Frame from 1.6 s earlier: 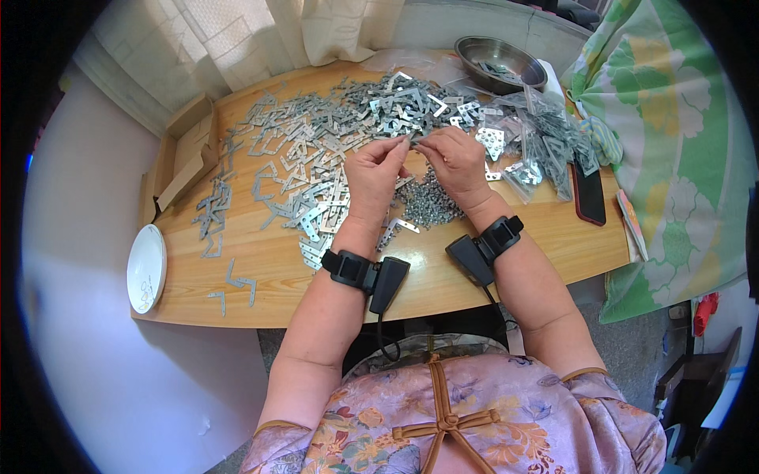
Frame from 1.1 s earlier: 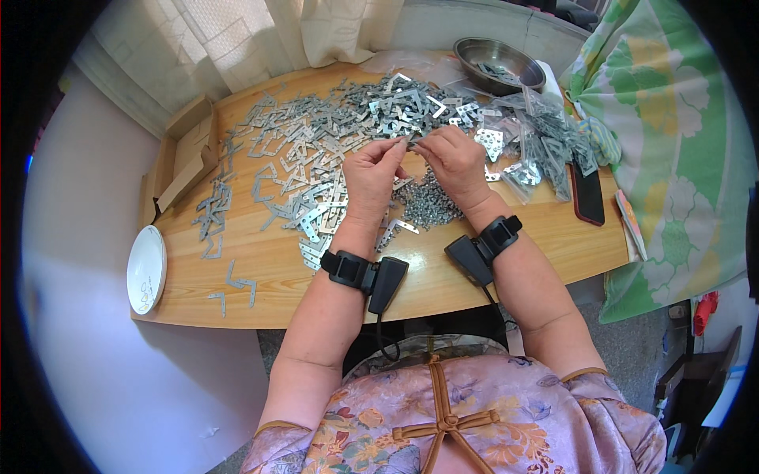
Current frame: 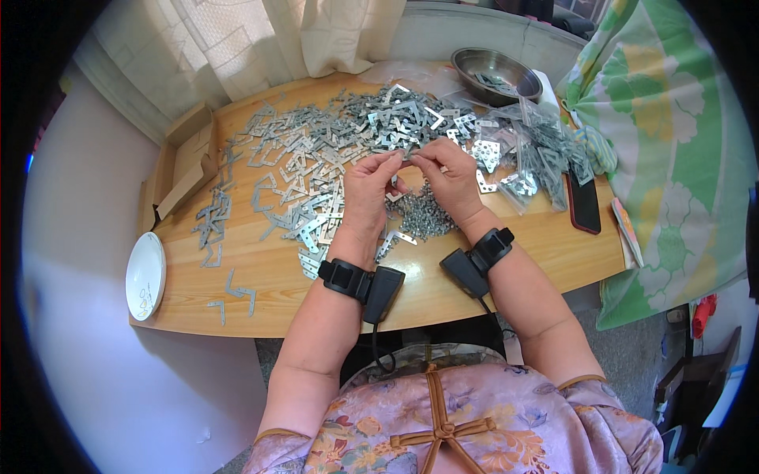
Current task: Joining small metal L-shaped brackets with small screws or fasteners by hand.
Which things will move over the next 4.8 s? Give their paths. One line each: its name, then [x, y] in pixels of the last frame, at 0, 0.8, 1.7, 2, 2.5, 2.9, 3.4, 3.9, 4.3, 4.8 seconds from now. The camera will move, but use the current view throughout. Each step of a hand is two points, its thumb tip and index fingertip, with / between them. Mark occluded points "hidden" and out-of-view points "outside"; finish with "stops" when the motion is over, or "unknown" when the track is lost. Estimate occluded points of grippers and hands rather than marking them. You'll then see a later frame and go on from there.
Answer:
left hand: [398, 158]/[402, 154] [412, 161]/[415, 150] [413, 162]/[414, 149] [409, 160]/[412, 152] [404, 158]/[409, 153] [407, 160]/[408, 158] [407, 166]/[415, 162] [410, 165]/[417, 161] [416, 164]/[422, 153] [420, 168]/[418, 149]
right hand: [417, 161]/[420, 156] [419, 150]/[419, 157] [425, 144]/[425, 160] [424, 145]/[426, 148] [420, 152]/[417, 153] [418, 157]/[417, 158] [418, 156]/[417, 157] [420, 158]/[418, 156] [424, 147]/[424, 153] [419, 148]/[415, 159]

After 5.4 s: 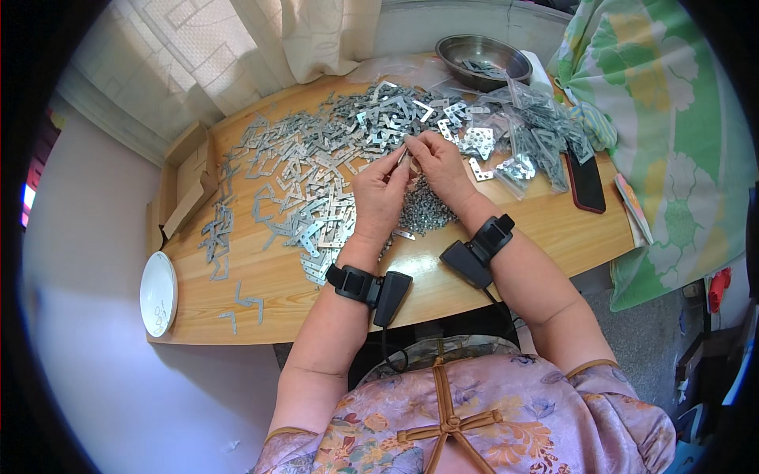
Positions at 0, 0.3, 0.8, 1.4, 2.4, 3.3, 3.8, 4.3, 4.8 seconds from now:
metal L-shaped brackets: [402, 155] [398, 155] [401, 154] [403, 152] [369, 148] [368, 151] [370, 160] stops
left hand: [409, 163]/[407, 146] [402, 161]/[404, 149] [405, 160]/[405, 146] [404, 162]/[404, 148] [374, 148]/[379, 137] [374, 147]/[381, 149] [366, 148]/[376, 150] [371, 150]/[380, 155] [374, 149]/[385, 156]
right hand: [410, 139]/[411, 156] [405, 144]/[411, 159] [408, 139]/[412, 157] [410, 140]/[411, 162] [406, 161]/[412, 164] [409, 164]/[413, 162] [402, 178]/[396, 172] [402, 173]/[402, 166] [407, 154]/[405, 147]

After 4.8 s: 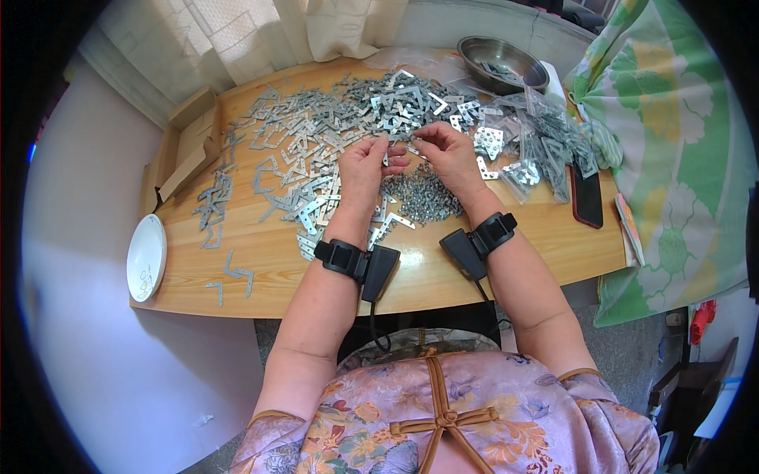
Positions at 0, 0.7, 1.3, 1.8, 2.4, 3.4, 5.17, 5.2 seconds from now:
metal L-shaped brackets: [385, 146] [392, 145] [396, 146] stops
left hand: [384, 134]/[395, 142] [393, 141]/[399, 147] [397, 141]/[404, 152] stops

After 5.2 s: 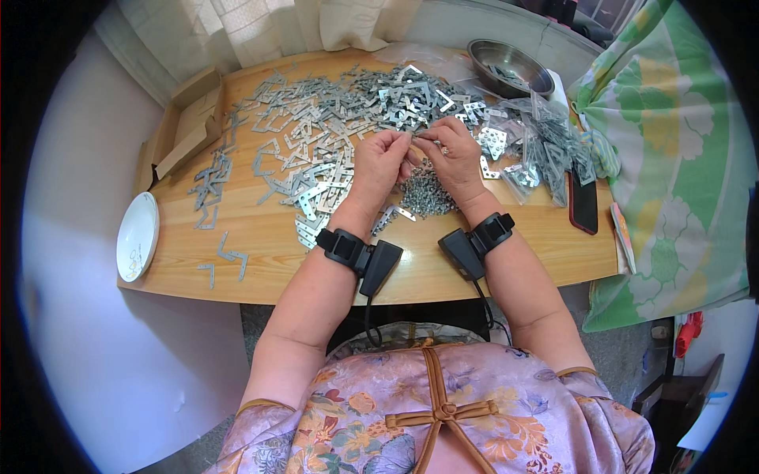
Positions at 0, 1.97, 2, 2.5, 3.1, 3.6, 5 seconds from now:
metal L-shaped brackets: [408, 137] [417, 134] [418, 134] [417, 134] [421, 133] [420, 134] [392, 128]
left hand: [409, 135]/[415, 147] [416, 141]/[420, 128] [418, 142]/[422, 130] [419, 141]/[422, 127] [421, 143]/[423, 129] [423, 143]/[423, 129] [395, 130]/[393, 129]
right hand: [422, 140]/[426, 137] [428, 132]/[434, 129] [428, 132]/[434, 129] [428, 133]/[434, 131] [426, 132]/[431, 133] [428, 131]/[430, 131] [406, 172]/[412, 167]

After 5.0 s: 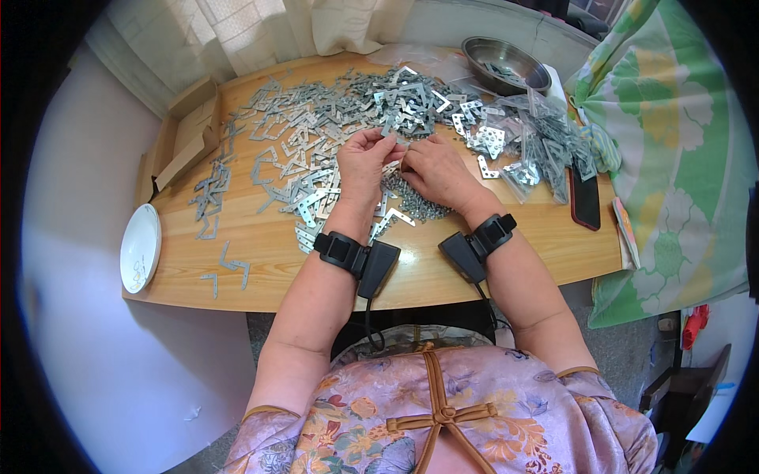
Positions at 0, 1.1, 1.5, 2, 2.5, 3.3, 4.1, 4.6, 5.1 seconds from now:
metal L-shaped brackets: [388, 132] [388, 131] [390, 132] [397, 134] stops
small metal screw: hidden [419, 131] [418, 130] [412, 138] stops
left hand: [391, 133]/[389, 132] [390, 133]/[388, 129] [393, 136]/[389, 130] [398, 138]/[397, 132] stops
right hand: [404, 175]/[410, 169] [425, 136]/[419, 132] [426, 136]/[422, 129] [420, 143]/[422, 136] stops

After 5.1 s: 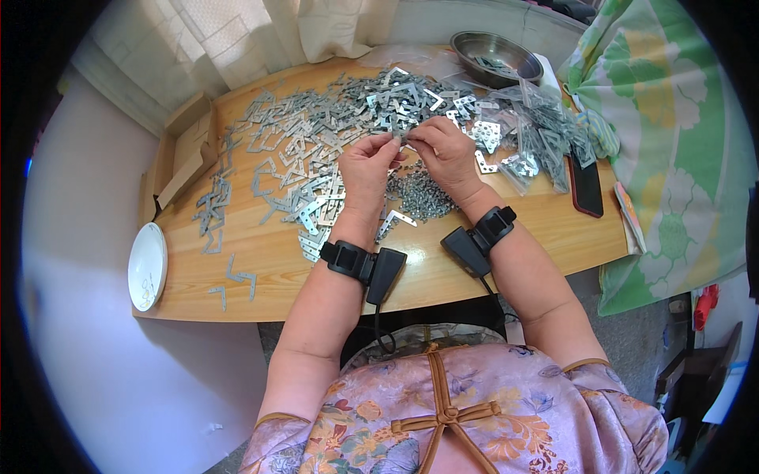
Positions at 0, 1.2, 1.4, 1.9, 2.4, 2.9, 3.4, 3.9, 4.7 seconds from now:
left hand: [398, 139]/[396, 135] [407, 141]/[406, 133] [405, 141]/[403, 135] [387, 135]/[384, 133] [385, 134]/[381, 133] [391, 134]/[386, 134] stops
right hand: [414, 141]/[415, 136] [415, 131]/[413, 145] [417, 133]/[413, 148] [408, 169]/[412, 163] [412, 143]/[414, 139] [415, 141]/[418, 136] stops

